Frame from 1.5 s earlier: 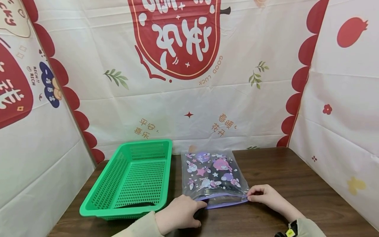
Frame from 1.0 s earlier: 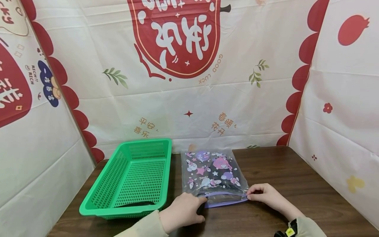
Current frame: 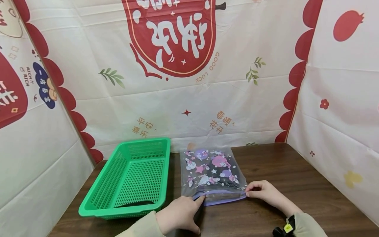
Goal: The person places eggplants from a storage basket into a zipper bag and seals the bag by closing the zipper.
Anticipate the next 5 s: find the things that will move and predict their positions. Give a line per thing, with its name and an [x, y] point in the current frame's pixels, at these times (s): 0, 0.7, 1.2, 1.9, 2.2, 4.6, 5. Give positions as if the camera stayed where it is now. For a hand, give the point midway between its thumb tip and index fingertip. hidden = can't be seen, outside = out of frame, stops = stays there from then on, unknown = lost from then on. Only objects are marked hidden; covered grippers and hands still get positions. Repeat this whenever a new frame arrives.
dark purple eggplant: [199, 209] [201, 204] [201, 199] [200, 195] [200, 193] hidden hidden
left hand: [209, 214] [206, 210] stops

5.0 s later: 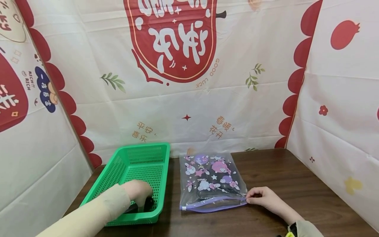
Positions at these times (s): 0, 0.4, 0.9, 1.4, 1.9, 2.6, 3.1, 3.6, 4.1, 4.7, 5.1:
dark purple eggplant: [136, 208] [137, 204] [139, 200] [142, 195] [142, 192] [140, 186] [141, 180] [145, 177] [143, 175] [148, 176] [156, 180]
left hand: [149, 208] [149, 201] [155, 193] [156, 188] [152, 188] [152, 187] [150, 181] [154, 179] [151, 176] [155, 179] [163, 183]

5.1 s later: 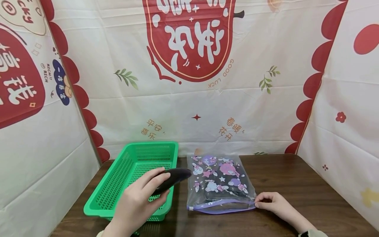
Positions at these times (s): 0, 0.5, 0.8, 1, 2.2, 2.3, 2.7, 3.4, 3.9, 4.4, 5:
dark purple eggplant: [169, 180] [179, 186] [186, 192] [189, 195] [201, 212] [202, 213] [204, 215] [210, 218] [207, 215] [204, 211] [204, 204]
left hand: [176, 183] [185, 190] [193, 198] [198, 201] [213, 221] [215, 222] [216, 223] outside outside [216, 231] [216, 216]

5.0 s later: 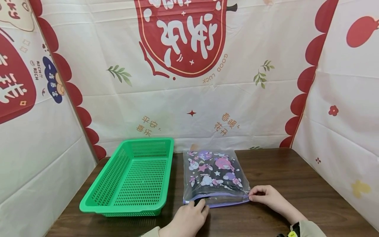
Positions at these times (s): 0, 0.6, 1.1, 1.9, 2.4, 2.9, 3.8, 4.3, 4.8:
dark purple eggplant: [199, 199] [199, 195] [199, 188] hidden hidden hidden hidden hidden hidden
left hand: [211, 210] [210, 213] [209, 211] [205, 209] [193, 199] [194, 195] [196, 191] [197, 191] [194, 192]
right hand: [256, 197] [256, 197] [256, 197] [256, 198] [256, 198] [256, 197] [204, 189] [203, 194] [200, 193]

